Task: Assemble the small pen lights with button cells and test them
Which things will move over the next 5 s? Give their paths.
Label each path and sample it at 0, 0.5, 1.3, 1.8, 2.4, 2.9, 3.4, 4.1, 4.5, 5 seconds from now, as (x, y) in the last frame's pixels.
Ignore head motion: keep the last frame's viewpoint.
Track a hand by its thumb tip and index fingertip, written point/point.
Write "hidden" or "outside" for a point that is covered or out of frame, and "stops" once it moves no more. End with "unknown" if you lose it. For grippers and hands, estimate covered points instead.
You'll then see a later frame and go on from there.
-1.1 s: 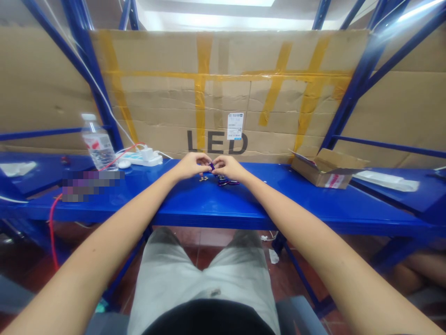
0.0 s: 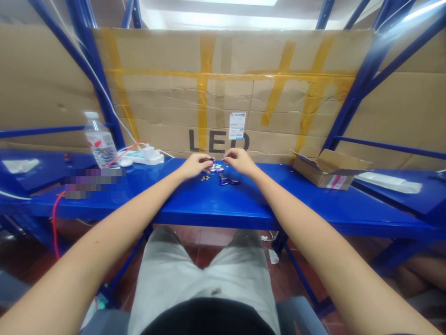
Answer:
right hand: (225, 159)/(223, 160) (220, 160)/(218, 161) (224, 164)/(222, 168) (221, 165)/(222, 166) (221, 167)/(225, 164) (220, 164)/(222, 165) (220, 162)/(223, 162) (221, 165)/(226, 164) (219, 163)/(223, 165) (236, 186)/(235, 183)

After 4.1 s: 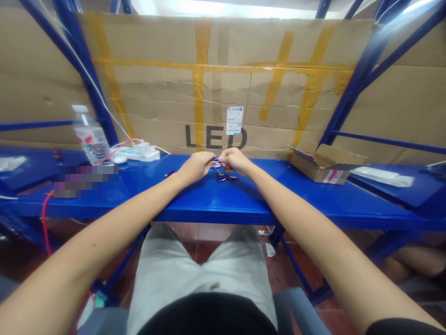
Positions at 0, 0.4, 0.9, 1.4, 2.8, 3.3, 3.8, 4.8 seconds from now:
purple metal pen light: (215, 159) (214, 158) (207, 158) (203, 158) (205, 166) (206, 170) stops
left hand: (214, 161)/(217, 162) (213, 160)/(215, 161) (208, 158)/(211, 158) (206, 159)/(210, 161) (207, 174)/(208, 173) (205, 176)/(211, 177) (205, 176)/(210, 176) (211, 177)/(215, 177)
right hand: (218, 161)/(223, 160) (216, 159)/(221, 161) (233, 182)/(232, 179) (224, 163)/(221, 164) (219, 174)/(214, 176) (222, 175)/(214, 177) (222, 174)/(214, 177) (224, 167)/(215, 162)

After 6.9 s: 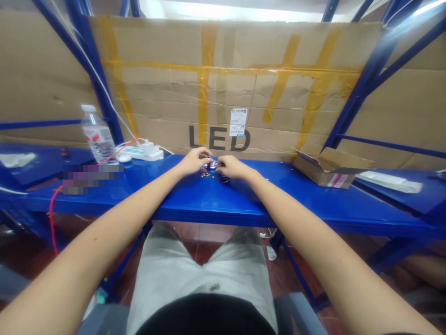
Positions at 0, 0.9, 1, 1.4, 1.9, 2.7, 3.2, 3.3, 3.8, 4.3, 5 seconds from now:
purple metal pen light: (208, 157) (211, 160) (211, 159) (210, 158) (206, 157) (210, 160) (211, 161) (209, 159) (211, 163) (214, 163) (216, 162)
left hand: (213, 161)/(212, 158) (218, 167)/(216, 157) (218, 166)/(216, 157) (216, 166)/(217, 158) (211, 162)/(211, 157) (215, 168)/(215, 164) (214, 167)/(214, 163) (213, 166)/(214, 162) (216, 166)/(218, 163) (217, 167)/(217, 164) (217, 161)/(210, 168)
right hand: (218, 169)/(219, 170) (218, 162)/(218, 162) (219, 162)/(217, 162) (226, 159)/(222, 160) (221, 177)/(212, 180) (219, 160)/(215, 162) (219, 161)/(214, 160) (222, 157)/(218, 154) (224, 159)/(221, 156) (224, 163)/(221, 160) (222, 159)/(218, 161)

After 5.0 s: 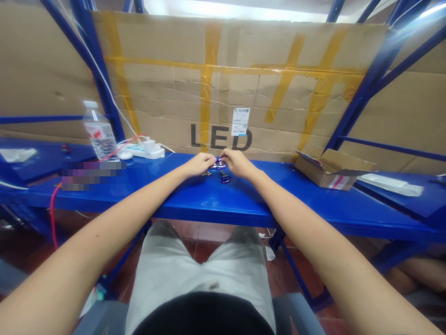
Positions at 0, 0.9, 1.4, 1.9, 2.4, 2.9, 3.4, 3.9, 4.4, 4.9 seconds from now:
left hand: (219, 160)/(211, 167) (217, 162)/(215, 168) (218, 162)/(220, 162) (218, 162)/(220, 164) (218, 161)/(220, 162) (215, 161)/(217, 155) (217, 160)/(212, 157) (197, 131)/(214, 143) (198, 131)/(216, 146) (198, 132)/(216, 147)

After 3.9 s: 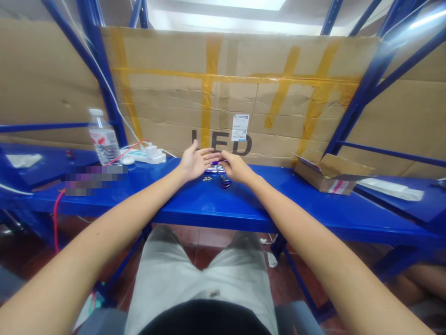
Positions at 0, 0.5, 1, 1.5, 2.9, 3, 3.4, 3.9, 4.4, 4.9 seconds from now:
purple metal pen light: (217, 163) (214, 165) (215, 163) (215, 162) (215, 162) (216, 162) (215, 161) (215, 171) stops
left hand: (198, 137)/(215, 149) (199, 137)/(216, 152) (199, 138)/(217, 152) (198, 137)/(215, 151) (194, 138)/(214, 149) (194, 138)/(214, 149) (213, 148)/(214, 154) (210, 170)/(210, 170) (199, 162)/(198, 163) (186, 179)/(184, 175)
right hand: (220, 162)/(220, 164) (218, 164)/(218, 165) (219, 163)/(219, 163) (219, 162)/(220, 163) (219, 162)/(214, 162) (219, 161)/(214, 161) (220, 162)/(215, 158) (220, 170)/(219, 171) (230, 171)/(226, 171) (233, 166)/(231, 167)

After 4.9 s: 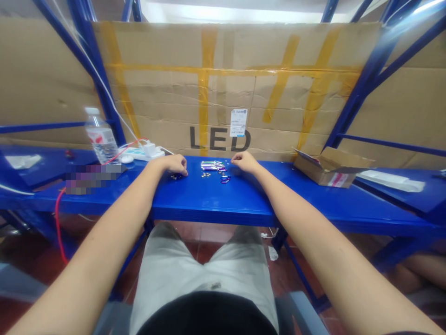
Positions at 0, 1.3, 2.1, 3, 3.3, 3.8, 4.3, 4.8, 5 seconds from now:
blue metal pen light: hidden (229, 153) (228, 161) (224, 158) (226, 156) (221, 164) stops
left hand: (185, 176)/(183, 172) (207, 178)/(205, 173) (204, 176)/(204, 178) (201, 175)/(203, 176) (202, 175)/(203, 178) (208, 168)/(208, 169) (218, 164)/(219, 165) stops
right hand: (232, 162)/(230, 163) (225, 160)/(223, 155) (226, 165)/(225, 165) (224, 165)/(223, 165) (222, 161)/(221, 161) (221, 169)/(220, 164) stops

